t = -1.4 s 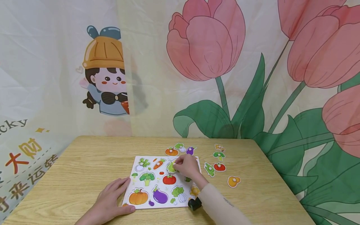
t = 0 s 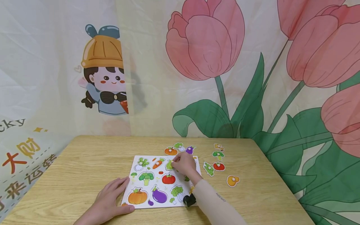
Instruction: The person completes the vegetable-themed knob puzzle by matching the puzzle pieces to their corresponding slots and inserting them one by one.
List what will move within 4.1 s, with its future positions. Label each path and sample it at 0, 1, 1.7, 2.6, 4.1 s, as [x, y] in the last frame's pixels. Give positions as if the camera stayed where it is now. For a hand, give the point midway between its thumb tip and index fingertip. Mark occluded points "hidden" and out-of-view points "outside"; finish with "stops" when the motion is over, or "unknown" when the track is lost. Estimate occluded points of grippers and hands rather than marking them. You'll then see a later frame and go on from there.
right hand: [164, 162] [164, 162] [164, 162] [168, 162] [216, 175]

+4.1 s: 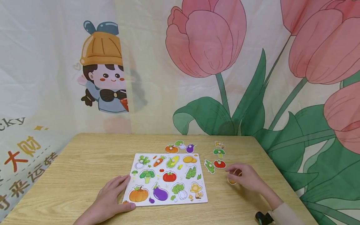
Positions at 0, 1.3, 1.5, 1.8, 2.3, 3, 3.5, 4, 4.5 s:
orange-yellow potato puzzle piece: [232, 179] [233, 178] [233, 178] [233, 178] [227, 175] [211, 169] [201, 164] [195, 161] [190, 159]
right hand: [216, 172] [223, 175] [223, 176] [222, 176] [218, 173] [203, 168] [192, 162] [187, 159] [183, 157]

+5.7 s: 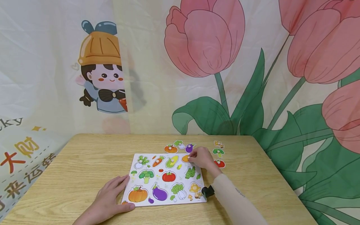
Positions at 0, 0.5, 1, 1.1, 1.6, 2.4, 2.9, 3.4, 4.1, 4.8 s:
right hand: [179, 157] [179, 157] [179, 157] [179, 157] [180, 158] [180, 158] [194, 152] [206, 149] stops

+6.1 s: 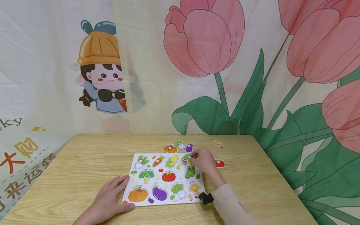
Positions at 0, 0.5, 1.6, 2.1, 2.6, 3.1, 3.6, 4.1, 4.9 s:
green broccoli puzzle piece: [188, 159] [174, 162] [152, 171] [148, 174] [146, 175] stops
right hand: [180, 157] [167, 161] [147, 170] [142, 172] [140, 173] stops

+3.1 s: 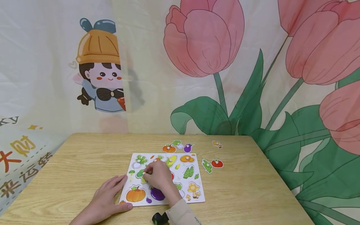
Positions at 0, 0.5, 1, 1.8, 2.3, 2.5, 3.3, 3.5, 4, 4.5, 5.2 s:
right hand: [136, 173] [136, 172] [136, 173] [136, 173] [138, 170] [140, 167] [157, 161] [166, 160] [190, 158] [207, 160] [207, 162]

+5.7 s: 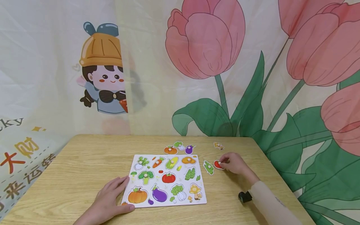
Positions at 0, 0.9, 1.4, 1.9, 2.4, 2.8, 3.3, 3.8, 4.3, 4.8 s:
red tomato puzzle piece: [219, 164] [208, 167] [197, 172] [187, 176] [178, 178] [172, 179] [168, 178] stops
right hand: [209, 163] [199, 165] [188, 170] [178, 174] [170, 175] [164, 176] [161, 176] stops

